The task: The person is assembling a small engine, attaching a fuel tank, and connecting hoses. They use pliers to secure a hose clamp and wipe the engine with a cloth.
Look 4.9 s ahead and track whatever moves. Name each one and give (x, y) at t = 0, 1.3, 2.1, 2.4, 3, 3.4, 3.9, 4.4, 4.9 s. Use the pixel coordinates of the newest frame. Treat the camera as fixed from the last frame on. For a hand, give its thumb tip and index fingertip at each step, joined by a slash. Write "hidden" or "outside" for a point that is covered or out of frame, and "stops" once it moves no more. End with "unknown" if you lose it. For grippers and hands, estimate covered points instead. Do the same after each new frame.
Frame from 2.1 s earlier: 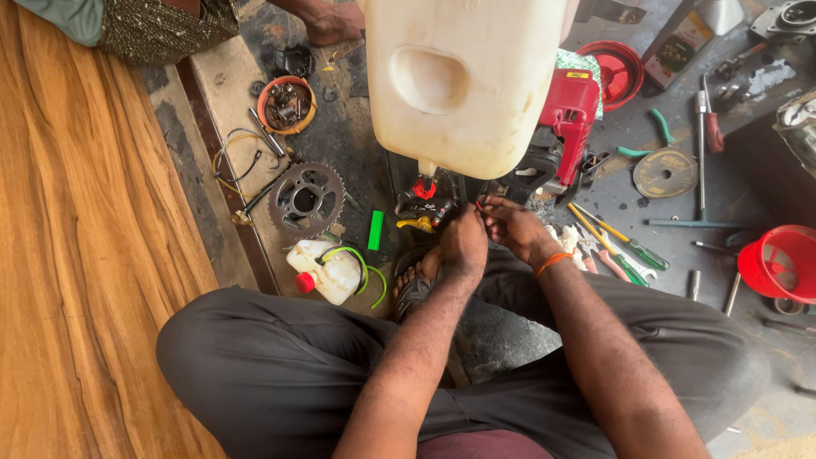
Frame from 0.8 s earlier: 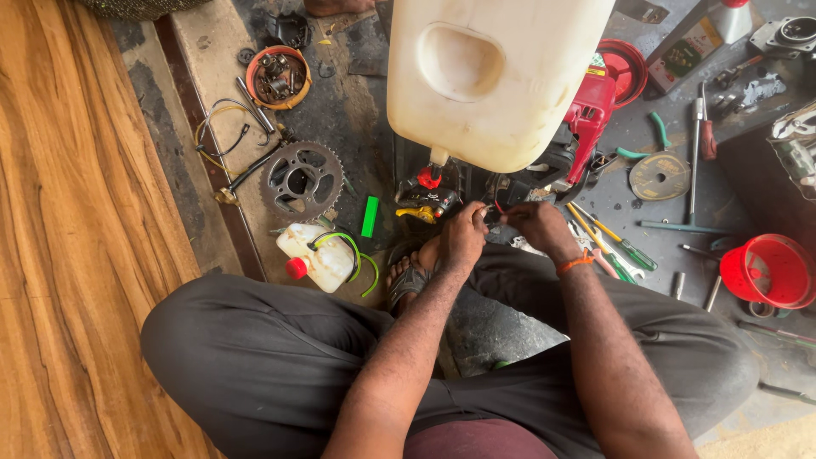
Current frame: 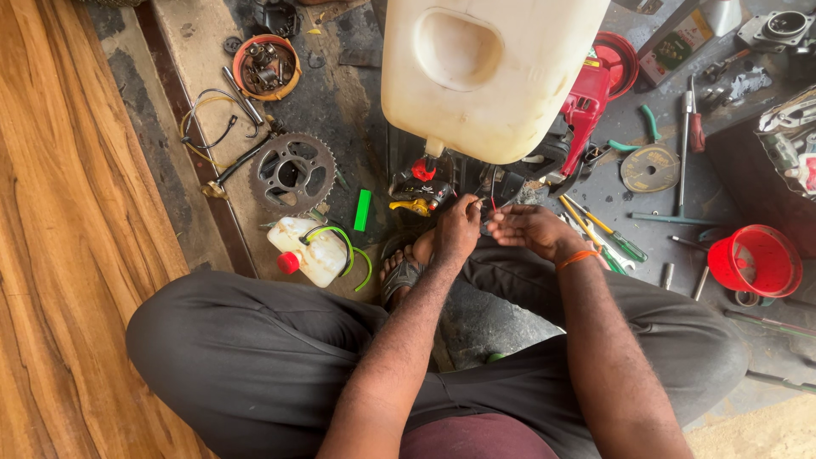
right hand: (505, 217)/(495, 215) (499, 200)/(495, 203) (501, 205)/(496, 207) (503, 201)/(499, 206) (493, 198)/(494, 203) (490, 200)/(490, 204) (499, 197)/(496, 205) (494, 193)/(488, 208) (490, 195)/(483, 207)

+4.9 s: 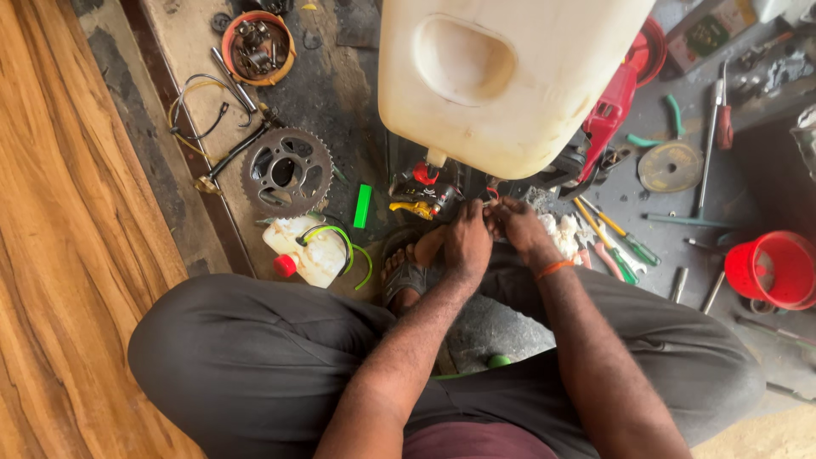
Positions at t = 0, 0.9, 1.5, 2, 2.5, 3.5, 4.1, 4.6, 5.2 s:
left hand: (486, 214)/(481, 207) (483, 207)/(484, 199) (483, 208)/(483, 197) (483, 209)/(482, 199) (483, 210)/(480, 201) (485, 211)/(483, 200) (493, 242)/(485, 228) (488, 235)/(483, 228) (487, 235)/(483, 232)
right hand: (496, 197)/(488, 209) (517, 198)/(509, 201) (514, 193)/(508, 195) (507, 194)/(503, 200) (499, 191)/(500, 211) (497, 197)/(508, 205) (483, 193)/(484, 176) (492, 212)/(496, 204) (487, 204)/(493, 198)

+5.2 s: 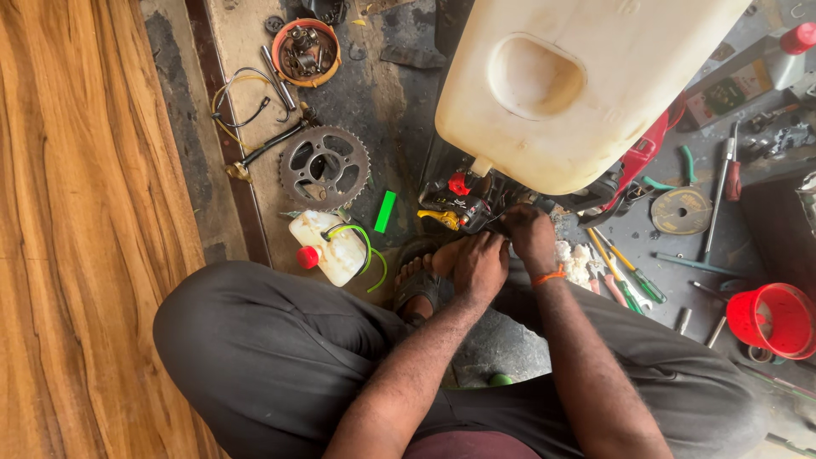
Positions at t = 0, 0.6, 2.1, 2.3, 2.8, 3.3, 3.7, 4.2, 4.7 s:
large cream sprayer tank with red engine: (571, 94) (570, 89) (538, 17) (547, 14) (557, 10) (572, 16) stops
small fuel tank with red cap and green hoses: (329, 247) (329, 247) (329, 247) (329, 247) (329, 247) (329, 247) (329, 247) (326, 216) (329, 172)
left hand: (505, 245)/(501, 242) (484, 206)/(473, 204) (436, 29)/(416, 17) (439, 33)/(413, 18) (438, 55)/(418, 33) (380, 129)/(388, 117) (365, 230)/(338, 220) (334, 249)/(329, 238) (326, 185)/(298, 157)
right hand: (504, 218)/(510, 214) (504, 220)/(494, 209) (511, 326)/(517, 314) (506, 324)/(509, 310) (493, 329)/(511, 314) (508, 330)/(520, 317) (539, 341)/(530, 332) (526, 336)/(529, 308) (450, 231)/(460, 181)

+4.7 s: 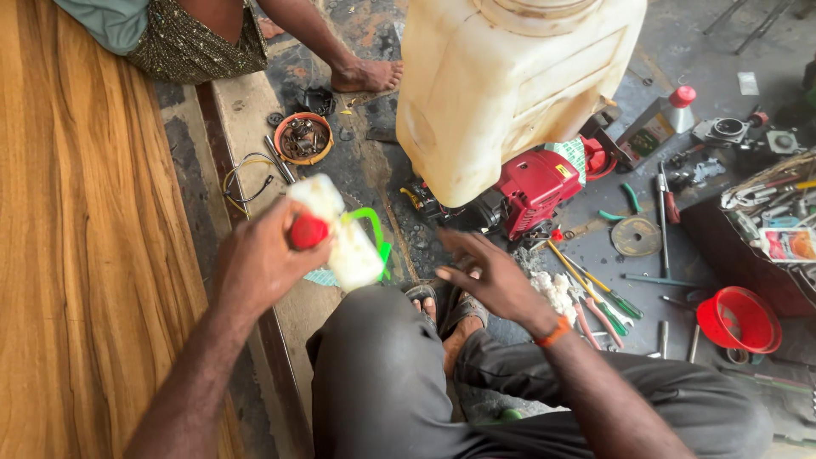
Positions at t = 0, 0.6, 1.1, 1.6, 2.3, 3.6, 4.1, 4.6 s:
small fuel tank with red cap and green hoses: (334, 235) (415, 250) (489, 278) (621, 308) (704, 232) (631, 202) (594, 197) (563, 178)
left hand: (333, 245)/(308, 224) (410, 240)/(382, 213) (510, 288)/(467, 259) (563, 218)/(611, 251) (581, 219)/(600, 247) (597, 238)/(580, 209) (580, 229)/(551, 203) (549, 212)/(517, 188)
right hand: (440, 275)/(443, 232) (441, 268)/(436, 243) (496, 319)/(533, 243) (679, 347)/(679, 277) (775, 271)/(766, 209) (694, 212)/(743, 153) (570, 280)/(572, 222) (589, 261)/(597, 242)

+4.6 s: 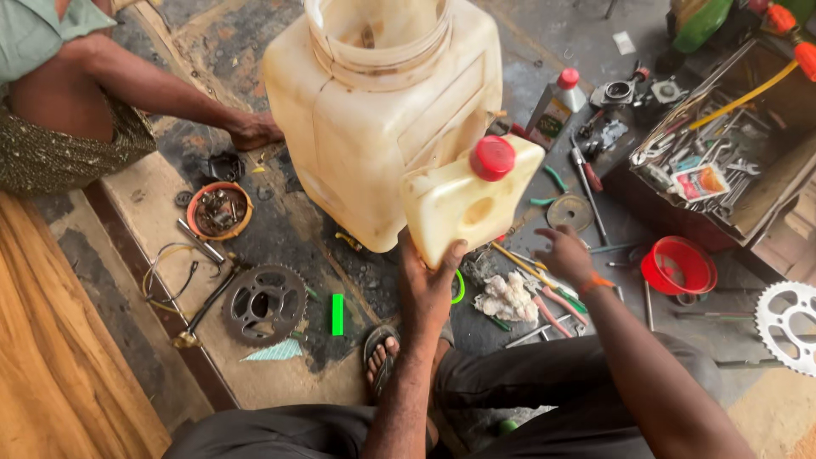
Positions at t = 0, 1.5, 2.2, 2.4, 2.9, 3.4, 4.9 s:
small fuel tank with red cap and green hoses: (469, 200) (513, 232) (506, 228) (499, 228) (505, 236) (472, 207) (484, 185)
bolt with red knob: hidden (541, 259) (520, 252) (516, 246) (509, 247) hidden hidden
left hand: (462, 244)/(429, 222) (510, 272)/(479, 253) (502, 275)/(475, 251) (496, 267)/(478, 255) (501, 272)/(476, 257) (480, 237)/(452, 212) (463, 220)/(455, 210)
right hand: (537, 246)/(540, 226) (540, 269)/(540, 250) (533, 270)/(540, 255) (523, 258)/(528, 247) (518, 252)/(558, 210) (493, 212)/(490, 158) (498, 170)/(486, 135)

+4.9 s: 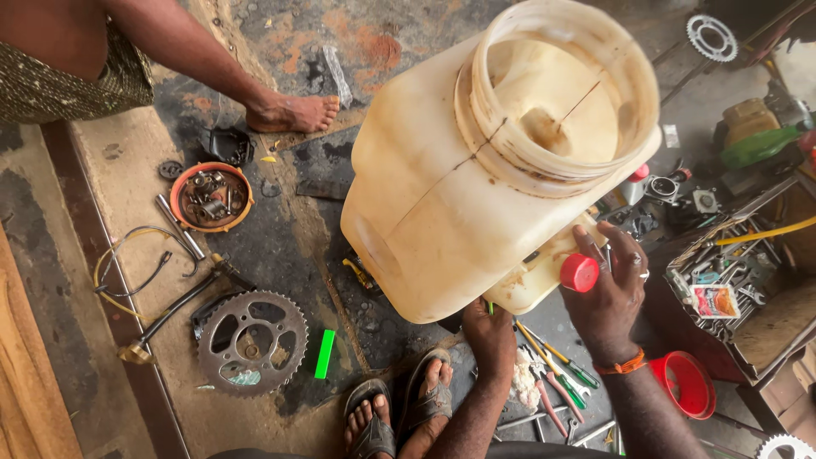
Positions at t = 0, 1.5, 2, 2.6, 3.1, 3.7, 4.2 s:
small fuel tank with red cap and green hoses: (546, 270) (534, 254) (535, 251) (534, 258) (527, 255) (529, 253) (532, 259)
right hand: (569, 264)/(577, 231) (539, 266)/(528, 270) (536, 268)/(535, 281) (540, 272)/(531, 280) (542, 271)/(533, 276) (530, 273)/(537, 272) (537, 284)/(538, 270)

